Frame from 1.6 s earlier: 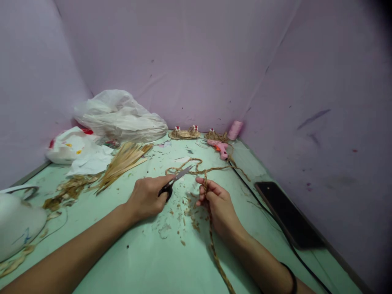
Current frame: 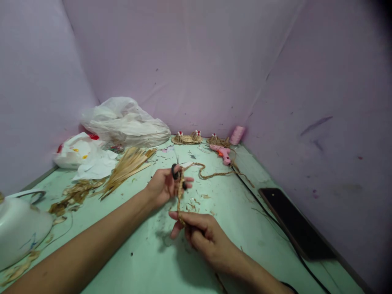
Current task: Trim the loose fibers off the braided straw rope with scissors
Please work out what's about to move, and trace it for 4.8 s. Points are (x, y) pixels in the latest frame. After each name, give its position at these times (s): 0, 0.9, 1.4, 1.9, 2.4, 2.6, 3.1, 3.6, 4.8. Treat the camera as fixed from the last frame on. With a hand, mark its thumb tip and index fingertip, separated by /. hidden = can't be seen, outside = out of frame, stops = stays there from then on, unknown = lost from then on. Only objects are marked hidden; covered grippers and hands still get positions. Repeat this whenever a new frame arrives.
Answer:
black-handled scissors: (178, 171) (174, 177) (172, 167) (170, 166) (171, 166) (175, 168) (180, 171) (183, 197) (178, 185)
braided straw rope: (179, 200) (190, 199) (185, 200) (188, 196) (187, 200) (189, 199) (193, 197) (198, 194) (198, 194)
left hand: (182, 168)/(184, 171) (185, 175)/(178, 178) (182, 173)/(177, 164) (181, 171)/(173, 160) (182, 172)/(175, 162) (187, 174)/(180, 165) (190, 176)/(183, 168) (171, 207)/(185, 186) (170, 196)/(182, 184)
right hand: (190, 233)/(166, 216) (194, 220)/(180, 206) (198, 218)/(184, 203) (187, 210)/(186, 200) (194, 196)/(185, 200) (191, 201)/(186, 200) (191, 200)/(191, 199) (198, 199)/(195, 192) (200, 206)/(194, 193)

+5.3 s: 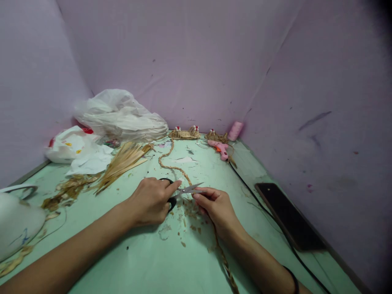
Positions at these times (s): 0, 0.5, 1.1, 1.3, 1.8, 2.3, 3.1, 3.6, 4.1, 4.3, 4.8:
black-handled scissors: (180, 192) (175, 181) (178, 189) (178, 190) (178, 191) (178, 183) (181, 191) (178, 193) (180, 191) (175, 180) (175, 185)
left hand: (165, 202)/(180, 183) (165, 194)/(181, 180) (167, 200)/(181, 181) (164, 202)/(182, 183) (165, 202)/(182, 181) (166, 194)/(181, 182) (171, 203)/(181, 180) (164, 204)/(182, 186) (163, 201)/(180, 196) (167, 193)/(180, 179) (165, 197)/(179, 179)
right hand: (192, 195)/(190, 192) (196, 193)/(195, 186) (193, 192)/(190, 191) (192, 192)/(190, 192) (193, 195)/(189, 195) (194, 194)/(192, 191) (194, 193)/(192, 192) (192, 196)/(189, 192) (193, 196)/(193, 194) (193, 196)/(192, 195) (194, 195)/(191, 189)

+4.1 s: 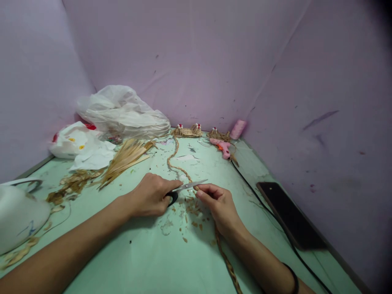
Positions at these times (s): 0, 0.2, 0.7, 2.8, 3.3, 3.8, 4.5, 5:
black-handled scissors: (182, 188) (178, 176) (178, 182) hidden (158, 169) (175, 178) (177, 188) (177, 187)
braided straw rope: (195, 187) (196, 187) (196, 187) hidden (191, 180) (190, 186) stops
left hand: (165, 197)/(182, 192) (169, 189)/(182, 176) (167, 193)/(181, 175) unknown

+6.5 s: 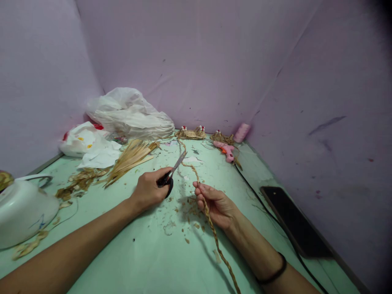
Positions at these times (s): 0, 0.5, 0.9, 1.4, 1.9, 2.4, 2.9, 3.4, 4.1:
black-handled scissors: (172, 171) (176, 183) (178, 184) (178, 184) (174, 173) (177, 176) (179, 187) (180, 188) (173, 172)
left hand: (169, 183)/(174, 173) (163, 190)/(176, 176) (165, 190)/(179, 178) (165, 189)/(179, 179) (164, 182)/(174, 171) (170, 189)/(177, 177) (169, 198)/(180, 179) (167, 197)/(182, 182) (172, 185)/(177, 174)
right hand: (196, 190)/(195, 185) (198, 184)/(202, 179) (198, 186)/(200, 182) (197, 186)/(200, 183) (200, 188)/(201, 182) (197, 184)/(193, 183) (196, 187)/(190, 185) (199, 190)/(191, 188) (201, 190)/(198, 187)

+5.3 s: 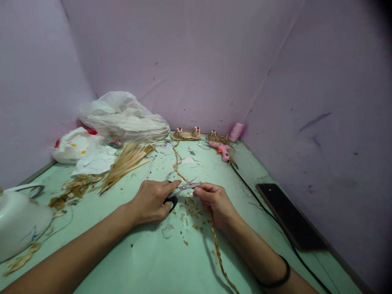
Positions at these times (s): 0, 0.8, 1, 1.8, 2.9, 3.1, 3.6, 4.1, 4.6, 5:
black-handled scissors: (179, 190) (179, 190) (180, 190) (169, 171) (179, 189) (179, 189) (179, 187) (167, 166) (172, 169) (165, 165)
braided straw rope: (194, 189) (193, 189) (195, 188) (194, 197) (194, 190) (194, 191) (195, 190) (185, 195) (183, 195) (182, 194)
left hand: (166, 201)/(181, 183) (165, 202)/(182, 186) (166, 201)/(183, 189) (174, 184)/(173, 169) (168, 201)/(180, 180) (168, 201)/(182, 180) (167, 198)/(183, 187) (179, 174)/(173, 164) (185, 180)/(177, 170) (177, 173)/(172, 162)
right hand: (192, 188)/(195, 193) (193, 191)/(193, 193) (194, 190)/(193, 190) (191, 193)/(186, 191) (192, 194)/(188, 186) (191, 194)/(189, 192) (192, 193)/(188, 187) (184, 196)/(180, 193) (183, 198)/(180, 201) (184, 193)/(180, 197)

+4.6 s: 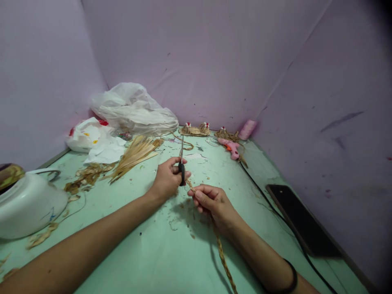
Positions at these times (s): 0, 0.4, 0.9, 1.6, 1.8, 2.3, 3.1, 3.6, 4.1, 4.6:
black-handled scissors: (181, 163) (174, 158) (182, 163) (187, 182) (187, 182) (186, 184) (178, 167) (182, 179) (186, 182) (186, 181)
braided straw rope: (192, 189) (190, 188) (194, 189) (203, 182) (202, 182) (203, 183) (200, 185) (205, 181) stops
left hand: (195, 174)/(186, 165) (186, 167)/(181, 156) (194, 176)/(188, 163) (177, 193)/(188, 175) (175, 192)/(186, 176) (172, 192)/(189, 177) (181, 181)/(182, 168) (172, 188)/(185, 173) (175, 192)/(188, 172) (171, 191)/(189, 177)
right hand: (193, 192)/(188, 196) (193, 188)/(189, 192) (191, 196)/(194, 197) (201, 186)/(200, 181) (202, 186)/(200, 182) (202, 188)/(201, 186) (200, 184)/(197, 184) (203, 185)/(200, 178) (201, 188)/(193, 181) (202, 186)/(193, 183)

